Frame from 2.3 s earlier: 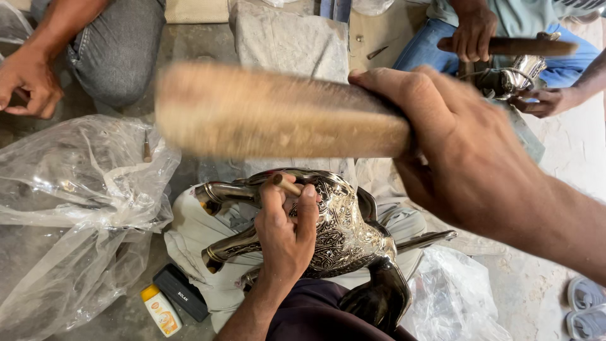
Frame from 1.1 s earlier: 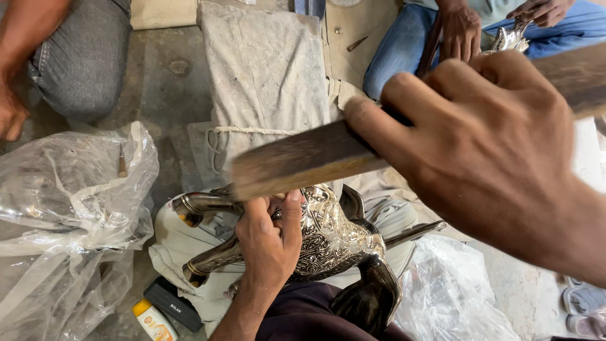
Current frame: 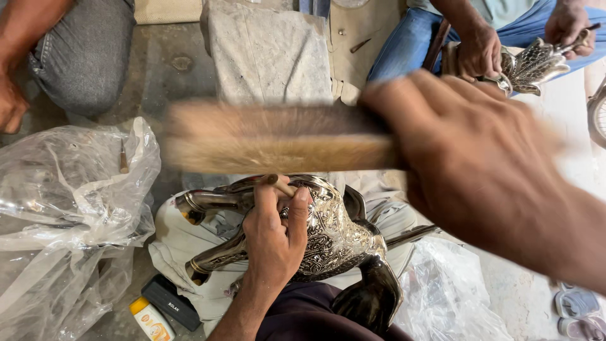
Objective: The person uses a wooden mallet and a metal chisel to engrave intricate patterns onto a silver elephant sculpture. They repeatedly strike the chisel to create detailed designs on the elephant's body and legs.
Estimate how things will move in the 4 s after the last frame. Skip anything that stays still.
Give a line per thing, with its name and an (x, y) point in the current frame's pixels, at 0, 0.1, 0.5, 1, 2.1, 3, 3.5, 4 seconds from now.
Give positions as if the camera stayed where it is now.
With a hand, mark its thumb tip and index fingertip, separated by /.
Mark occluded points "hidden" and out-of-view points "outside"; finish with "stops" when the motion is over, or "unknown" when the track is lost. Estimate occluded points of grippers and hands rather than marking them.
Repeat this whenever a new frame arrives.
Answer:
wooden mallet: (355, 138) (387, 134) (382, 138) (381, 143) (395, 162) (406, 144) (367, 92) (397, 154)
left hand: (301, 193)/(289, 182) (303, 192)/(296, 181) (300, 191)/(302, 190) (299, 202)/(290, 202) (303, 205)/(298, 217) (298, 200)/(300, 201) (304, 202)/(292, 190) (301, 206)/(286, 191)
right hand: (413, 128)/(396, 122) (417, 123)/(393, 115) (405, 124)/(373, 106) (416, 130)/(388, 102) (416, 147)/(393, 120) (429, 154)/(402, 116) (396, 164)/(392, 100) (388, 137)/(368, 117)

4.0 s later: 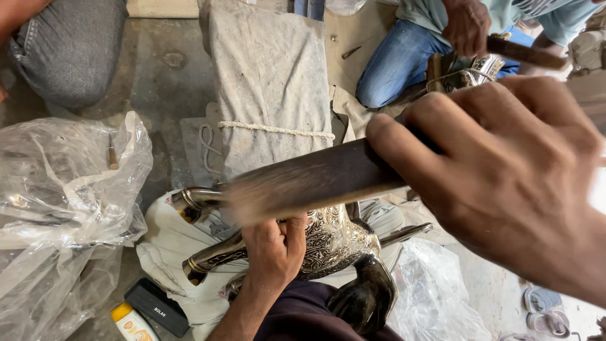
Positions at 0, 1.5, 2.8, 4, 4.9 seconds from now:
wooden mallet: (407, 156) (362, 167) (351, 145) (312, 151) (374, 225)
metal chisel: hidden hidden (267, 191) (280, 197) (234, 226)
left hand: (299, 209)/(284, 194) (283, 201)/(288, 211) (284, 191)/(282, 195) (295, 198)/(291, 202) (260, 236)/(239, 214)
right hand: (399, 140)/(381, 121) (393, 162)/(389, 126) (322, 142)/(324, 127) (332, 130)/(320, 114) (360, 245)/(370, 222)

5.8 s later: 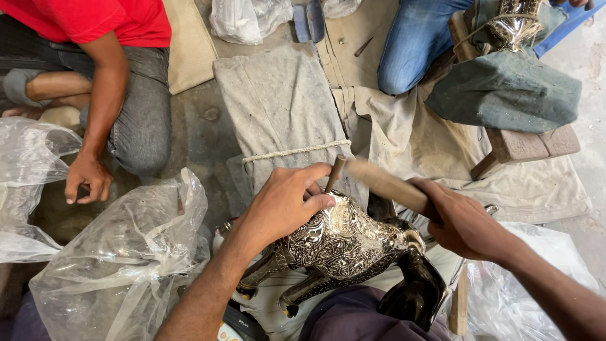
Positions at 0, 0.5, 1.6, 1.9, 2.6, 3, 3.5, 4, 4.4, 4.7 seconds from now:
wooden mallet: (417, 199) (427, 169) (433, 168) (425, 170) (426, 172) (428, 128) (416, 167) (422, 149) (418, 167) (420, 168)
metal chisel: (333, 178) (332, 181) (335, 181) (336, 183) (324, 180) (323, 182) stops
left hand: (334, 201)/(331, 178) (332, 201)/(326, 183) (332, 203)/(329, 185) (334, 205)/(332, 187) (324, 205)/(319, 190) (325, 205)/(319, 191) (324, 206)/(321, 190) (326, 207)/(322, 192) (325, 209)/(321, 194) (322, 207)/(316, 193)
right hand: (432, 225)/(410, 178) (443, 186)/(436, 150) (435, 188)/(431, 163) (434, 191)/(424, 172) (426, 199)/(421, 171) (434, 174)/(423, 146) (424, 175)/(420, 151) (430, 172)/(419, 145) (431, 182)/(417, 157) (432, 203)/(425, 178)

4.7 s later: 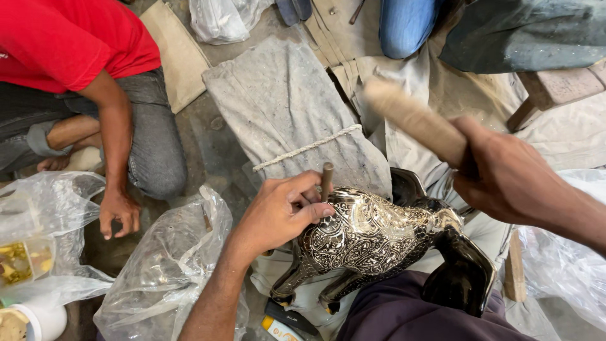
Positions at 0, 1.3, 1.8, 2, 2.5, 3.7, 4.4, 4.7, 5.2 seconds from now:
wooden mallet: (440, 137) (447, 110) (443, 114) (433, 129) (435, 130) (452, 201) (439, 205) (444, 202) (445, 77)
metal chisel: (327, 185) (332, 190) (331, 190) (331, 190) (331, 190) (250, 284) (287, 217) (328, 170) (339, 167)
left hand: (332, 209)/(325, 194) (336, 216)/(328, 201) (337, 215)/(326, 200) (337, 214)/(326, 197) (336, 216)/(328, 198) (267, 279)/(253, 273) (307, 227)/(291, 215) (342, 190)/(330, 170) (348, 188)/(331, 176)
right hand: (461, 174)/(448, 147) (439, 165)/(437, 130) (438, 161)/(437, 124) (437, 160)/(436, 127) (435, 162)/(431, 130) (446, 222)/(451, 187) (439, 227)/(441, 192) (440, 226)/(440, 190) (444, 138)/(441, 110)

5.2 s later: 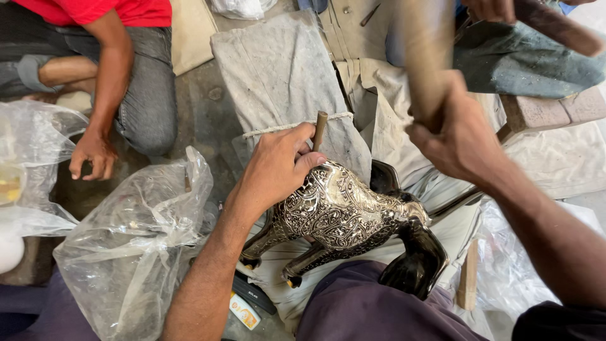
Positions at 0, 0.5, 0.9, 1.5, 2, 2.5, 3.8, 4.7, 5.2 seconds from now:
wooden mallet: (428, 71) (419, 78) (417, 105) (430, 148) (447, 117) (432, 107) (442, 122) (434, 154) (431, 157)
metal chisel: (319, 134) (319, 136) (319, 134) (311, 135) (339, 148) (327, 143) (335, 148) (331, 153) (298, 149)
left hand: (325, 155)/(311, 142) (326, 156)/(311, 145) (325, 154)/(316, 138) (322, 149)/(310, 142) (335, 162)/(340, 137) (336, 161)/(324, 139) (335, 164)/(335, 138) (334, 167)/(334, 145) (311, 158)/(307, 138)
right hand: (419, 128)/(421, 102) (422, 126)/(422, 87) (423, 126)/(421, 96) (444, 153)/(431, 136) (440, 149)/(448, 114) (434, 144)/(429, 102) (423, 155)/(430, 126) (439, 165)/(436, 135) (442, 167)/(438, 139)

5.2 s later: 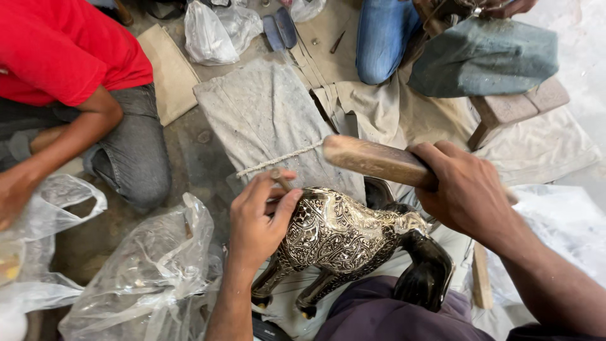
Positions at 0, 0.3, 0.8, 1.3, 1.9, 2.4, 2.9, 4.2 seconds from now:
wooden mallet: (412, 170) (395, 161) (334, 120) (310, 122) (280, 121) (312, 116) (287, 117) (385, 118)
metal chisel: (284, 183) (272, 191) (273, 192) (274, 191) (271, 188) (274, 188) (274, 186) (265, 179)
left hand: (298, 190)/(291, 171) (291, 193)/(273, 182) (290, 191)/(283, 192) (288, 189)/(279, 186) (286, 188)/(279, 184) (290, 189)/(282, 181) (290, 188)/(285, 181) (281, 185)/(266, 170)
right hand: (424, 179)/(415, 153) (414, 183)/(392, 140) (317, 133)/(291, 112) (288, 128)/(283, 118) (292, 121)/(292, 119) (306, 113)/(287, 112) (303, 118)/(293, 117) (385, 164)/(388, 131)

